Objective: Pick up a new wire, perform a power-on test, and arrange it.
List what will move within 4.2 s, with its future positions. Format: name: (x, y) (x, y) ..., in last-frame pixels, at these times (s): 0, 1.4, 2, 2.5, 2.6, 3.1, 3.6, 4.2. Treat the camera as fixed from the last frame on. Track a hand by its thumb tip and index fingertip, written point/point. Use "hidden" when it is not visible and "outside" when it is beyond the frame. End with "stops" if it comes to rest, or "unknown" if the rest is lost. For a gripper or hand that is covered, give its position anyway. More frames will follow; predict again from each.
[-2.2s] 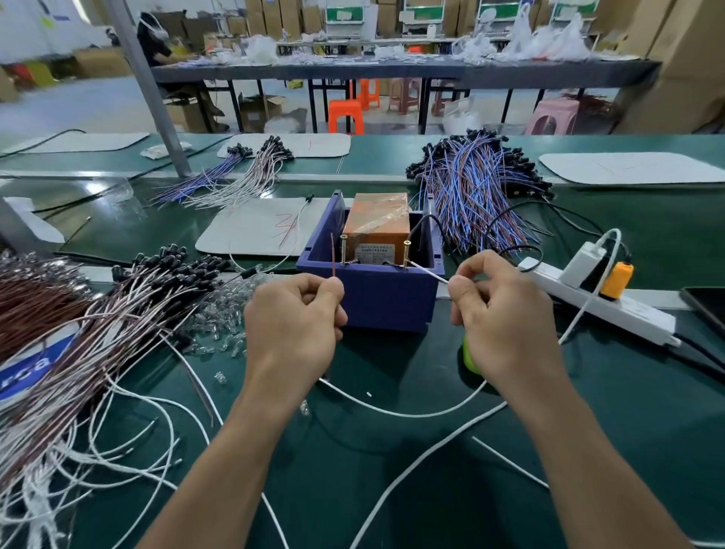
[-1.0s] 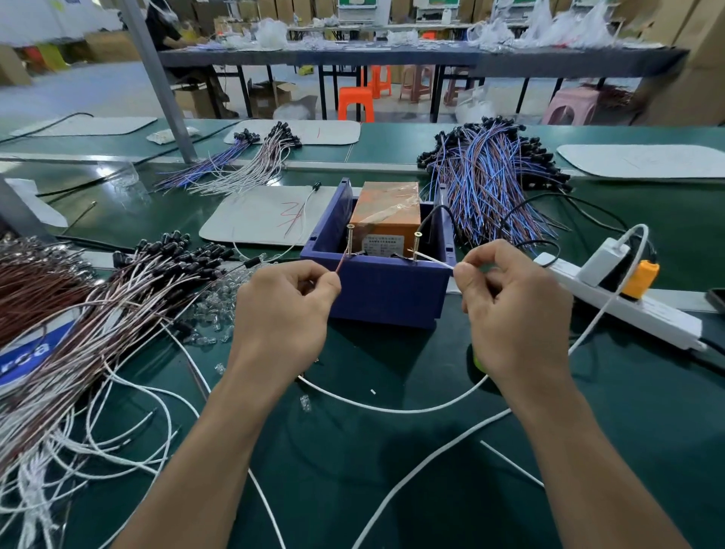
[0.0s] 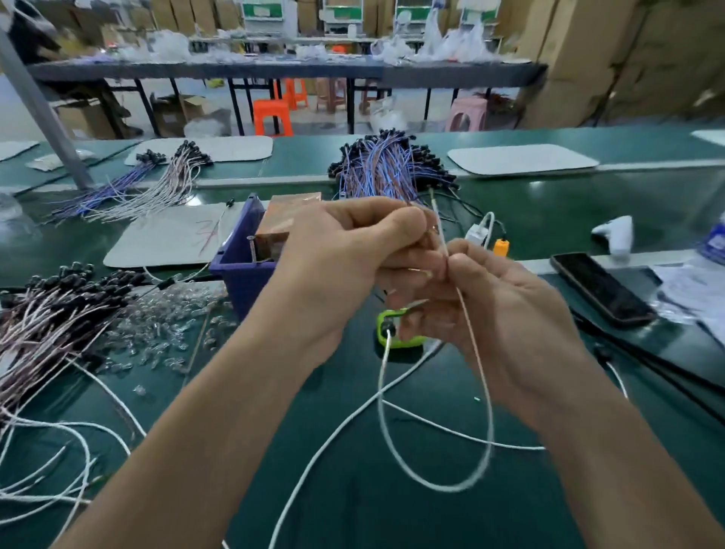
white and brown wire with black lamp socket: (397, 453) (553, 469) (596, 435) (589, 438) (577, 443) (560, 417) (562, 424) hidden
white and brown wire with black lamp socket: (487, 441) (487, 441) (561, 440) (537, 443) (548, 424) (564, 425) (569, 435) hidden
left hand: (418, 220)/(433, 229) (409, 358)/(444, 317) (521, 422)/(533, 414) (473, 420)/(510, 421) (497, 421)/(524, 413) (507, 401)/(516, 406) (312, 368)/(323, 361) (8, 379)/(11, 373)
right hand: (438, 261)/(431, 273) (601, 406)/(540, 380) (648, 377)/(619, 384) (655, 399)/(625, 403) (639, 394)/(624, 400) (608, 403)/(567, 389) (354, 405)/(335, 401) (81, 363)/(55, 322)

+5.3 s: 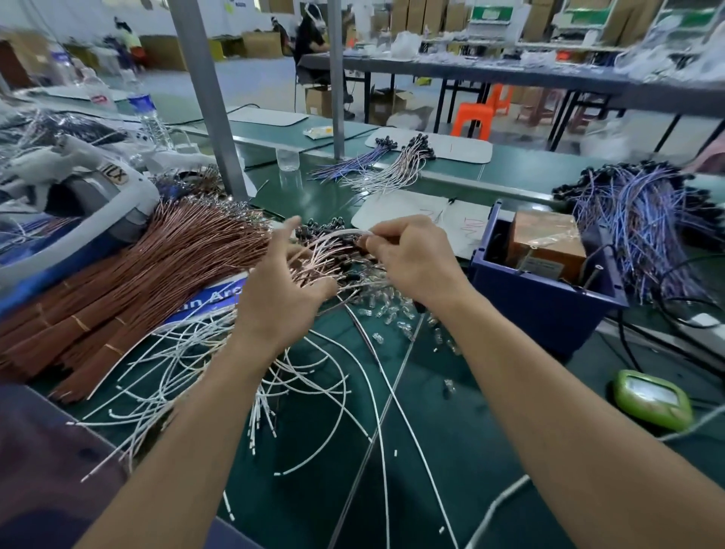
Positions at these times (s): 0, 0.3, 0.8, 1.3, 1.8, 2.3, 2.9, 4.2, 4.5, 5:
white and brown wire with black lamp socket: (349, 232) (346, 259) (356, 303) (434, 291) (528, 413) (516, 396) (499, 401) (614, 401) (620, 382) (633, 382)
left hand: (336, 279)/(299, 217) (297, 277)/(293, 249) (295, 293)/(304, 237) (319, 313)/(286, 248) (450, 324)/(463, 335) (423, 314)/(448, 337) (374, 292)/(385, 302) (482, 285)/(483, 297) (489, 271)/(487, 289) (508, 278)/(511, 295)
right hand: (366, 237)/(363, 249) (363, 269)/(355, 280) (393, 312)/(369, 309) (489, 307)/(470, 305) (582, 467)/(576, 458) (516, 452)/(516, 415) (572, 459)/(540, 435) (663, 331)/(655, 327) (646, 309)/(649, 317) (629, 290)/(639, 302)

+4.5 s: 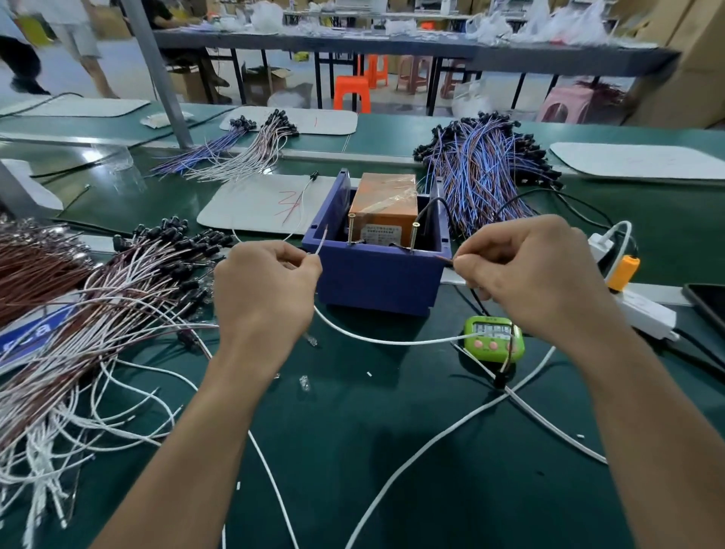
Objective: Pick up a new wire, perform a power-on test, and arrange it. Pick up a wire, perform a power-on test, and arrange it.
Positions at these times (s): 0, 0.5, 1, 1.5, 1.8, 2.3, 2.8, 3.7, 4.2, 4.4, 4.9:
white and brown wire with black lamp socket: (436, 341) (451, 336) (460, 355) (722, 440) outside (620, 422) (651, 456) outside hidden hidden hidden
left hand: (316, 250)/(314, 271) (336, 254)/(340, 271) (336, 269)/(339, 285) (592, 193)/(565, 204) (556, 242)/(537, 253) (524, 348)/(525, 325) (566, 317)/(571, 315) (431, 368)/(450, 366) (211, 340)/(210, 305) (140, 335)/(129, 294) (133, 311)/(135, 307)
right hand: (457, 258)/(457, 267) (445, 242)/(454, 252) (460, 248)/(469, 261) (679, 355)/(622, 368) outside (651, 463)/(627, 445) (721, 482)/(670, 457) (588, 407)/(571, 401) (276, 358)/(254, 363) (224, 343)/(192, 335) (203, 289)/(192, 302)

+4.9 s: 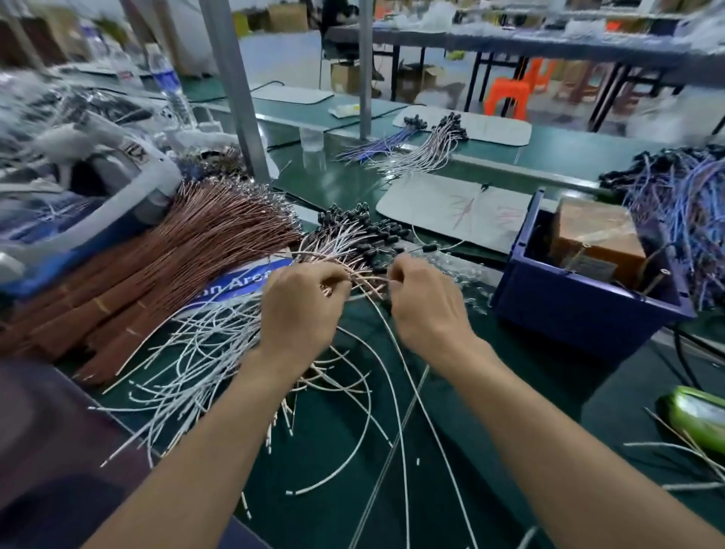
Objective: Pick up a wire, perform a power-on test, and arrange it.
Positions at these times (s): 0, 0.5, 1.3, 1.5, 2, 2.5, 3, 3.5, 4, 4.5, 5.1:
white and brown wire with black lamp socket: (368, 278) (480, 306) outside outside outside outside outside outside outside (682, 525) (567, 469)
left hand: (348, 281)/(350, 277) (404, 287)/(397, 279) (539, 378)/(554, 382) (551, 372)/(577, 374) (571, 357)/(589, 381) (605, 366)/(615, 397) (581, 395)/(594, 388) (580, 384)/(582, 377) (631, 403)/(628, 395) (572, 284)/(599, 298) (554, 325)/(569, 320)
right hand: (402, 277)/(393, 286) (553, 338)/(545, 346) (677, 470)/(654, 452) (649, 472)/(627, 470) (641, 416)/(633, 429) (626, 406)/(604, 388) (611, 411)/(593, 418) (613, 414)/(596, 410) (620, 406)/(615, 417) (710, 381)/(697, 401) (686, 361)/(692, 366)

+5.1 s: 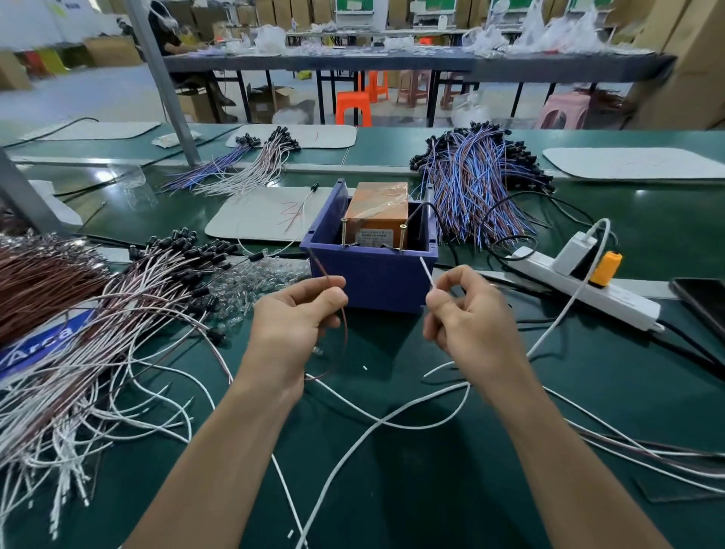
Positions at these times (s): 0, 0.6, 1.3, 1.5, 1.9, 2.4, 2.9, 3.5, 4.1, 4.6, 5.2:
white and brown wire with black lamp socket: (368, 415) (363, 383) (364, 379) (364, 379) (362, 386) (363, 378) (403, 489) (498, 498) (608, 228) (706, 364) (633, 431)
left hand: (341, 295)/(345, 287) (342, 272)/(348, 284) (340, 266)/(348, 257) (343, 262)/(348, 246) (337, 266)/(345, 259) (345, 264)/(345, 279) (421, 285)/(422, 287) (476, 322)/(479, 379) (578, 234)/(587, 257) (648, 337)/(655, 341) (518, 390)/(530, 390)
right hand: (431, 292)/(430, 295) (431, 265)/(431, 278) (434, 254)/(434, 263) (435, 255)/(434, 265) (435, 272)/(437, 282) (431, 251)/(433, 260) (412, 317)/(399, 297) (615, 332)/(623, 324) (709, 391)/outside outside outside

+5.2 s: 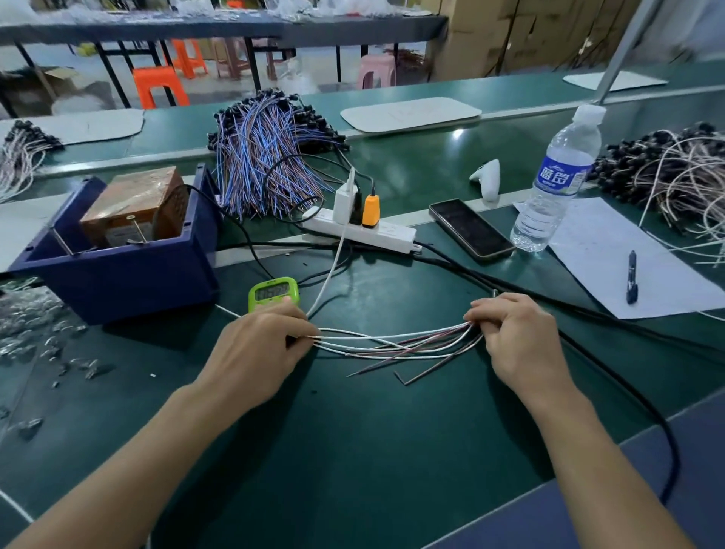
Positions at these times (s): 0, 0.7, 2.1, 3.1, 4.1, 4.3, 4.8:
white and brown wire with black lamp socket: (397, 336) (326, 345) hidden hidden hidden hidden hidden
white and brown wire with black lamp socket: hidden hidden outside (33, 358) (174, 390) (158, 409) (133, 433)
left hand: (310, 338)/(320, 334) (227, 351)/(229, 335) outside outside outside outside outside/(25, 351)
right hand: (486, 324)/(464, 320) (355, 344)/(330, 324) outside (148, 327)/(122, 342) (202, 386)/(174, 366) (151, 397)/(121, 397) (145, 408)/(145, 416)

